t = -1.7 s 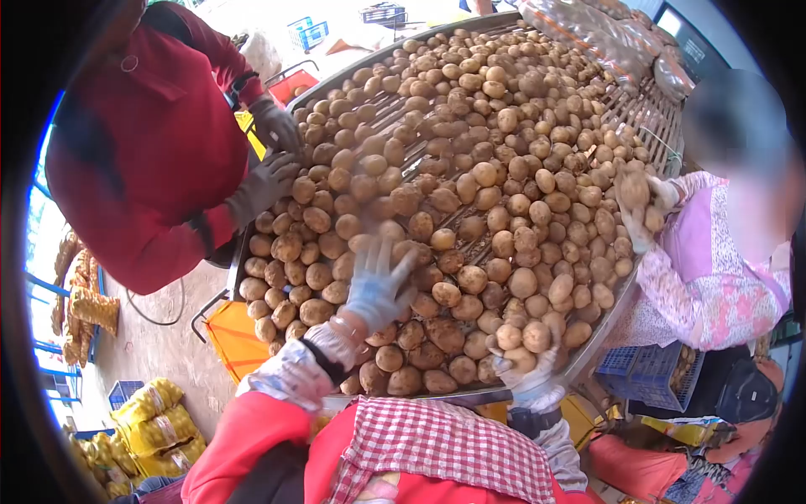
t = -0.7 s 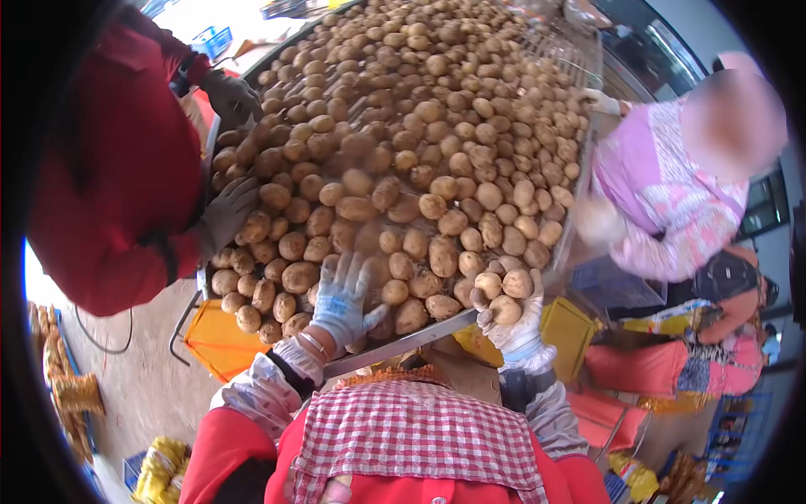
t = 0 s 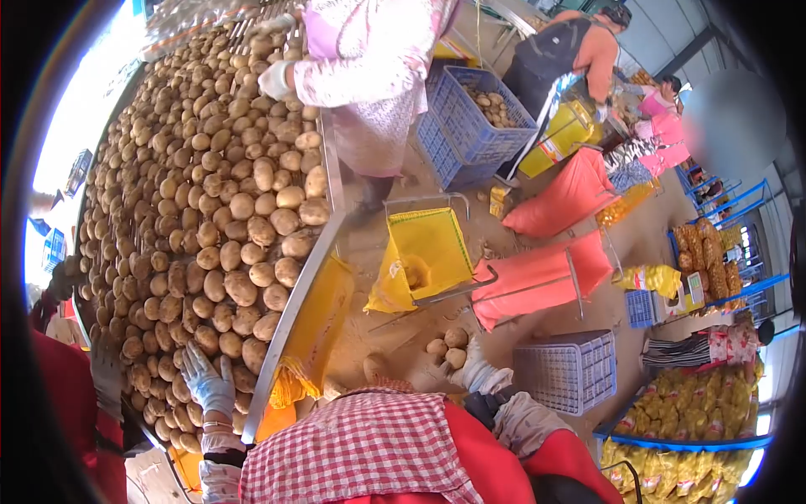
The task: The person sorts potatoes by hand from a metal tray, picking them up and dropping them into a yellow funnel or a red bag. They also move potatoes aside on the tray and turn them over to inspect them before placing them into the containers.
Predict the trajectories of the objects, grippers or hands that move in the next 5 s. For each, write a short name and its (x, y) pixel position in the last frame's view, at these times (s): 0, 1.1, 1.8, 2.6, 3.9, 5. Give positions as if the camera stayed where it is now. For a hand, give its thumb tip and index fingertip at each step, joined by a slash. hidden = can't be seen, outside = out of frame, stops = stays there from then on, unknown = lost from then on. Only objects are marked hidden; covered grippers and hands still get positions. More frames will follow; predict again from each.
large rough potato: hidden hidden (202, 344) (210, 335) (216, 310) (216, 310)
left hand: (223, 362)/(189, 342) (230, 426)/(191, 421) (223, 405)/(181, 392) (185, 388)/(171, 379) (167, 386)/(153, 381) (166, 411)/(152, 416)
right hand: (463, 325)/(444, 336) (261, 364)/(253, 357) (212, 347)/(194, 324) (195, 312)/(199, 330) (223, 325)/(205, 291) (223, 323)/(204, 290)

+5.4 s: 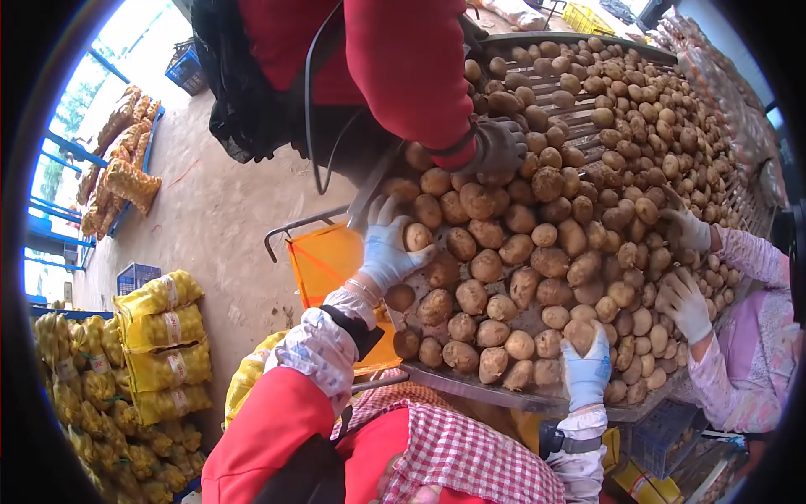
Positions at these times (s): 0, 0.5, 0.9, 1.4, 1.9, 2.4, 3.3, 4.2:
large rough potato: (579, 335) (505, 319) (464, 257) (462, 226) (467, 203) (486, 249) hidden hidden
brown oval potato: hidden (495, 275) (469, 218) (451, 201) (458, 174) (475, 205) hidden hidden
smooth oblong potato: (399, 192) (393, 204) hidden hidden hidden (439, 171) hidden hidden
left hand: (433, 252)/(413, 220) (387, 206)/(398, 206) (379, 189)/(409, 186) (380, 158)/(424, 158) (423, 151)/(442, 155) (421, 159)/(462, 170) (618, 473)/(620, 457) (425, 244)/(408, 204)
right hand: (566, 343)/(596, 319) (505, 273)/(493, 264) (463, 215)/(474, 207) (467, 185)/(450, 192) (481, 161)/(461, 164) (500, 191)/(485, 177) (606, 478)/(601, 468) (555, 356)/(560, 335)

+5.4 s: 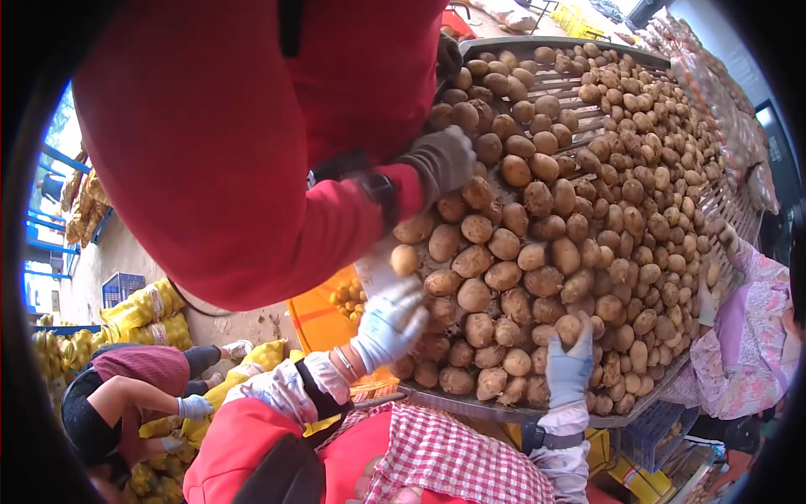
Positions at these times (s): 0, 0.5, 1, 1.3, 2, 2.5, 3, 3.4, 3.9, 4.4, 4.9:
handful of large potatoes: (569, 330) (572, 335) (558, 362) (557, 364) (554, 371) (552, 372) (593, 454) (611, 480) hidden hidden hidden
round brown potato: hidden hidden hidden hidden hidden (473, 315) (572, 430) hidden hidden hidden hidden
left hand: (423, 316)/(422, 285) (424, 234)/(425, 201) (501, 317)/(508, 273) (438, 270)/(442, 240) (424, 191)/(421, 181) (468, 286)/(490, 307) (592, 419)/(585, 415) (609, 449)/(616, 437) (471, 322)/(464, 273) (424, 319)/(418, 276) (429, 306)/(433, 266)
right hand: (554, 332)/(581, 312) (570, 323)/(585, 311) (590, 353)/(565, 326) (595, 359)/(562, 330) (596, 371)/(566, 342) (598, 370)/(553, 342) (617, 459)/(598, 437) (601, 482)/(597, 475) (523, 405)/(559, 372) (511, 361)/(522, 344) (479, 306)/(493, 275)

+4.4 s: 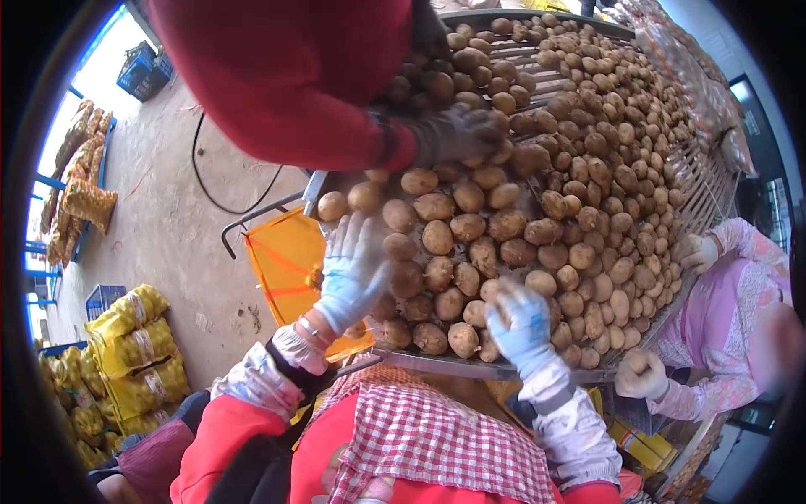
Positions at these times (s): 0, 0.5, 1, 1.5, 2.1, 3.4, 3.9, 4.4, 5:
handful of oval potatoes: hidden hidden (505, 250) (554, 300) (525, 272) (606, 423) hidden hidden hidden
handful of round potatoes: hidden hidden hidden hidden hidden hidden hidden (443, 310) (554, 303)
left hand: (390, 270)/(381, 226) (396, 260)/(396, 219) (418, 201)/(415, 174) (418, 282)/(425, 241) (400, 281)/(401, 239) (424, 267)/(419, 239) (402, 278)/(367, 239) (398, 325)/(400, 290) (391, 311)/(377, 294)
right hand: (486, 311)/(494, 293) (448, 260)/(459, 227) (500, 239)/(490, 232) (593, 278)/(560, 271) (510, 265)/(530, 260) (619, 423)/(623, 407) (542, 374)/(548, 362) (439, 329)/(455, 289) (560, 294)/(554, 284)

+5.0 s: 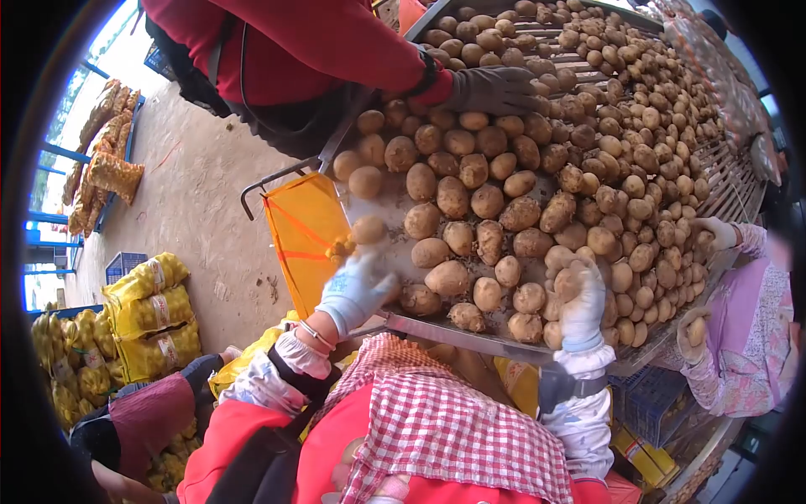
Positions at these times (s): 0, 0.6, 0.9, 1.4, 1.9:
handful of round potatoes: (565, 276) (525, 273) (568, 280) (568, 267) (590, 300)
left hand: (395, 270)/(382, 253) (495, 253)/(503, 216) (444, 202)/(440, 161) (424, 136)/(422, 120) (407, 154)/(414, 136)
right hand: (573, 266)/(567, 256) (556, 251)/(513, 248) (610, 276)/(573, 250) (545, 271)/(571, 256) (635, 306)/(599, 271)

